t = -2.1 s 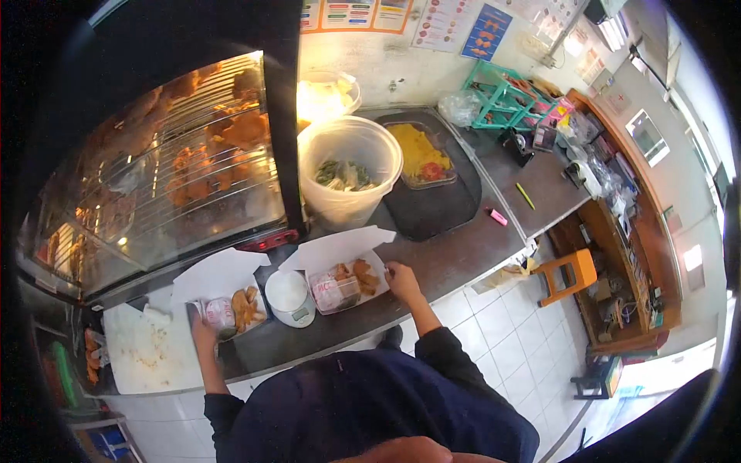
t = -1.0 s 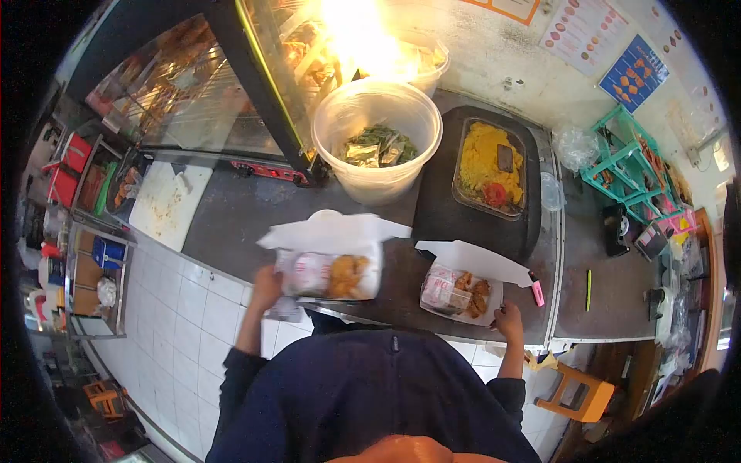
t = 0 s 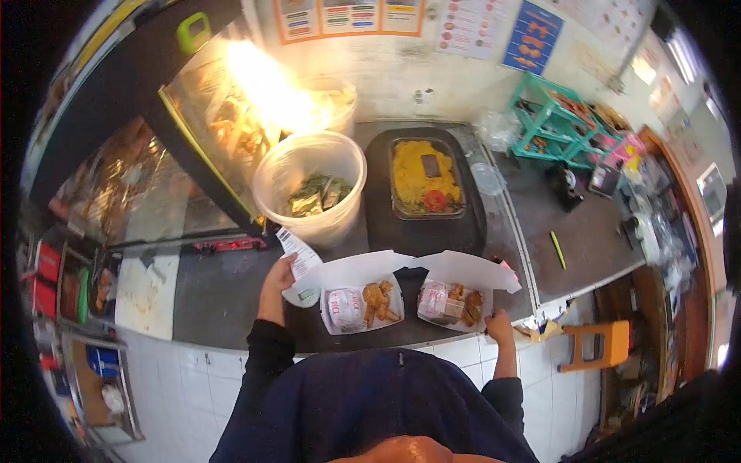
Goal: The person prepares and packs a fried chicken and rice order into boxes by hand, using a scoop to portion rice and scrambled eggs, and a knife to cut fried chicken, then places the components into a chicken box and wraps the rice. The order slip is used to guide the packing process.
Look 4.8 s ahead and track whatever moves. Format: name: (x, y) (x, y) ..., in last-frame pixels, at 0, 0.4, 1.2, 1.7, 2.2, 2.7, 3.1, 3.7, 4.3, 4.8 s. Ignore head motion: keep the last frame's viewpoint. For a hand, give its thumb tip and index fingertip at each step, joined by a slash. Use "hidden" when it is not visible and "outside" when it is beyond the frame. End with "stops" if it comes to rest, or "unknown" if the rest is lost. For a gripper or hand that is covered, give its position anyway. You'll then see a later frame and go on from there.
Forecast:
takeaway chicken box with orange lid: (455, 301) (430, 300) (426, 293) stops
white printed order slip: (299, 255) (260, 267) (267, 311) (285, 312) (292, 301) (291, 304) (292, 293) (292, 303) stops
black mesh food cover: (424, 191) (424, 191) (424, 191) (420, 161) (440, 93) (421, 78) stops
left hand: (294, 254)/(303, 255) (254, 262)/(262, 263) (253, 324)/(257, 307) (270, 325)/(272, 307) (276, 313)/(279, 295) (276, 314)/(279, 297) (276, 303)/(281, 286) (276, 312)/(281, 296) (281, 311)/(283, 295) unknown
right hand: (487, 317)/(492, 310) (474, 302)/(473, 299) (459, 232)/(456, 233) (463, 212)/(458, 216) (508, 107)/(497, 107) (455, 58)/(459, 51) (455, 196)/(454, 191) (456, 202)/(456, 200) (450, 197)/(449, 195) (452, 206)/(451, 206)

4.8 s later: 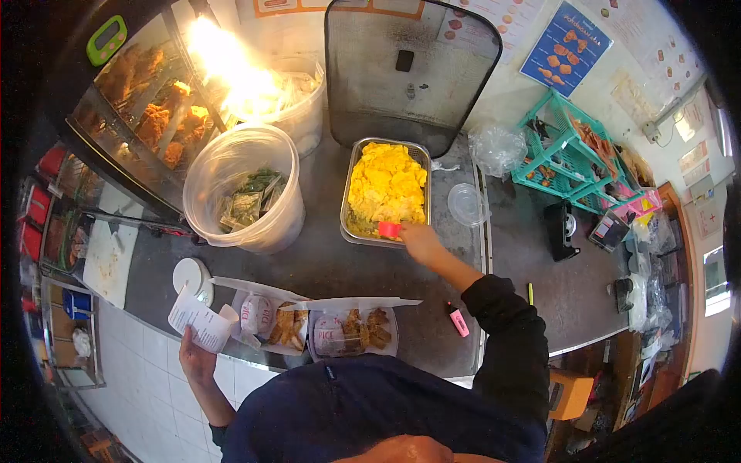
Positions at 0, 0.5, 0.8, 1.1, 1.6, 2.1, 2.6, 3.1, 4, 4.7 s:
white printed order slip: (199, 322) (198, 324) (193, 332) (195, 335) (191, 337) (187, 339) (188, 333) (189, 343) (185, 345) (188, 331)
red scoop: (390, 230) (398, 227) (414, 220) (421, 304) (391, 338) (388, 331) (385, 345) (389, 346) (425, 212) (407, 215)
right hand: (407, 238)/(405, 236) (412, 230)/(410, 228) (432, 231)/(427, 232) (439, 323)/(434, 320) (412, 354)/(409, 348) (417, 350)/(411, 344) (407, 365)/(400, 357) (410, 365)/(404, 359) (442, 230)/(440, 221) (421, 220)/(420, 220)

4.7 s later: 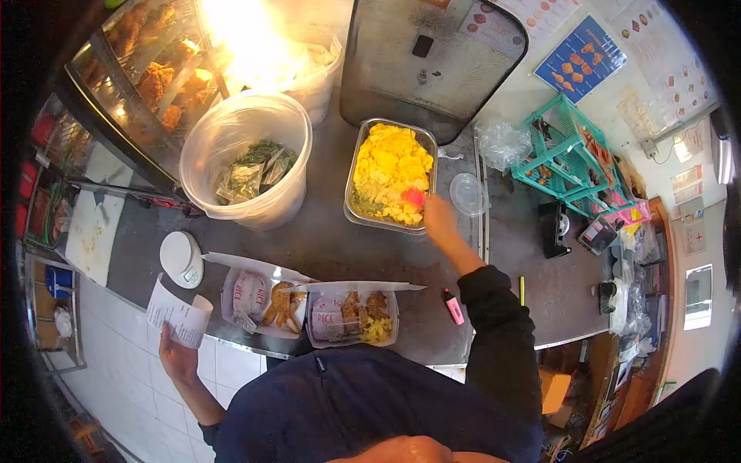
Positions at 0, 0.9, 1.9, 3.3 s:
white printed order slip: (178, 313) (180, 310) (169, 340) (165, 365)
red scoop: (413, 199) (370, 206) (382, 193) (292, 310)
left hand: (162, 326)/(169, 306) (165, 323)/(171, 304) (156, 355)/(160, 332) (155, 382)/(157, 360)
right hand: (428, 206)/(426, 205) (387, 217)/(385, 214) (411, 219)/(400, 218) (321, 332)/(308, 325)

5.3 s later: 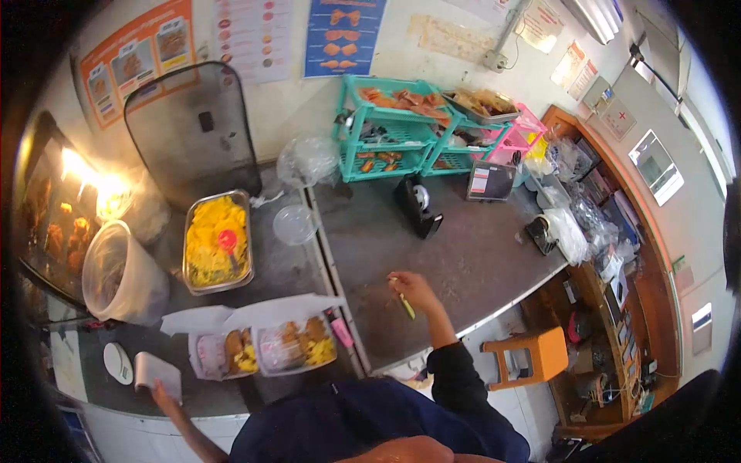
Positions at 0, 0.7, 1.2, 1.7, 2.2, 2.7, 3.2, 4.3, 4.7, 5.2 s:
white printed order slip: (159, 376) (320, 205) (326, 176) (321, 188) (320, 198) (306, 209) (183, 364) (135, 444) (148, 436) (335, 383)
small clear packet of brown sauce: hidden hidden hidden hidden hidden (461, 135) (423, 228) (213, 357) (219, 367) hidden
left hand: (160, 380)/(155, 373) (314, 199)/(316, 195) (325, 163)/(327, 162) (316, 179)/(316, 176) (313, 188)/(314, 184) (297, 202)/(299, 196) (174, 389)/(174, 360) (128, 455)/(126, 440) (139, 446)/(139, 430) (322, 405)/(326, 379)
right hand: (392, 282)/(390, 275) (479, 147)/(479, 140) (477, 140)/(478, 138) (466, 131)/(466, 130) (446, 131)/(450, 126) (466, 132)/(466, 133) (440, 215)/(438, 213) (218, 349)/(213, 347) (230, 367)/(226, 362) (406, 326)/(412, 319)

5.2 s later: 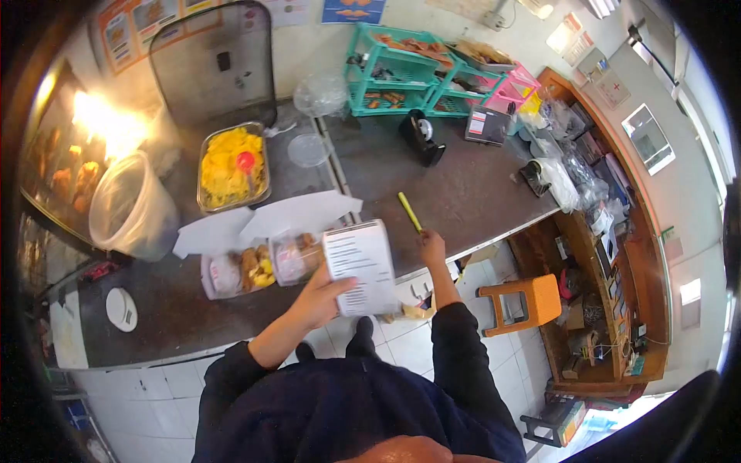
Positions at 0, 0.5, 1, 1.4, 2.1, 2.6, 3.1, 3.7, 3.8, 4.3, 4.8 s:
white printed order slip: (360, 269) (401, 231) (399, 228) (399, 228) (399, 228) (399, 228) (397, 233) stops
yellow-green pen: (410, 213) (453, 208) (420, 244) (420, 242) (427, 245) (424, 241) (430, 241) (429, 243) (430, 241) (419, 246) (419, 251)
left hand: (352, 282)/(354, 256) (398, 227)/(393, 206) (405, 247)/(390, 224) (404, 250)/(390, 224) (405, 248)/(390, 224) (405, 248)/(391, 224) (402, 246)/(388, 229) unknown
right hand: (417, 237)/(422, 231) (441, 211)/(441, 214) (405, 230)/(406, 229) (404, 230)/(405, 229) (412, 233)/(413, 232) (408, 229)/(409, 228) (412, 232)/(413, 232) (414, 233)/(415, 233) (414, 234)/(415, 234) (405, 237)/(406, 236) (406, 238)/(408, 236)

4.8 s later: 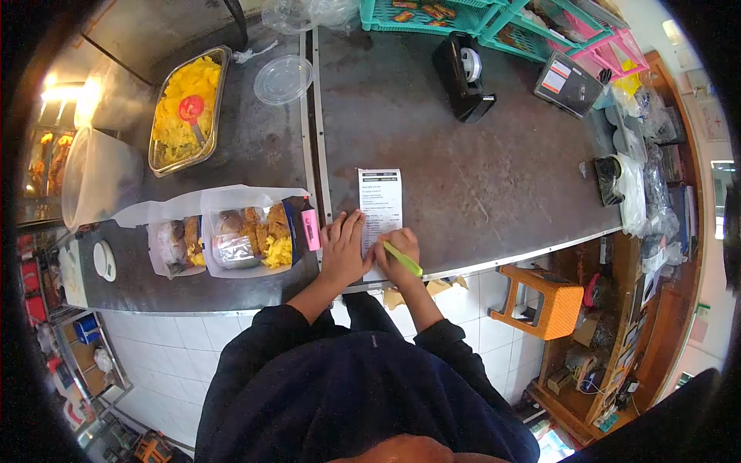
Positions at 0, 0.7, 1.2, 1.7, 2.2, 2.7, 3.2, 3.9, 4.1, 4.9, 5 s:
takeaway chicken box with orange lid: (249, 236) (249, 236) (248, 237) (273, 254) (283, 257) (284, 243) (286, 245) (285, 253) (290, 252) (284, 261) (285, 259)
yellow-green pen: (402, 258) (401, 204) (394, 219) stops
left hand: (372, 246)/(360, 216) (370, 246)/(358, 218) (198, 290)/(197, 276) (206, 288)/(195, 267) (241, 275)/(223, 247) (213, 246)/(228, 254) (220, 247)/(232, 253) (219, 256)/(225, 254) (232, 259)/(235, 253) (262, 311)/(254, 273) (261, 310)/(256, 279)
right hand: (386, 238)/(389, 235) (386, 219)/(403, 196) (272, 256)/(249, 241) (296, 301)/(279, 278) (297, 288)/(321, 257) (309, 241)/(315, 237) (309, 249)/(320, 239) (312, 256)/(321, 241) (314, 259)/(320, 237) (313, 302)/(286, 270) (312, 303)/(286, 271)

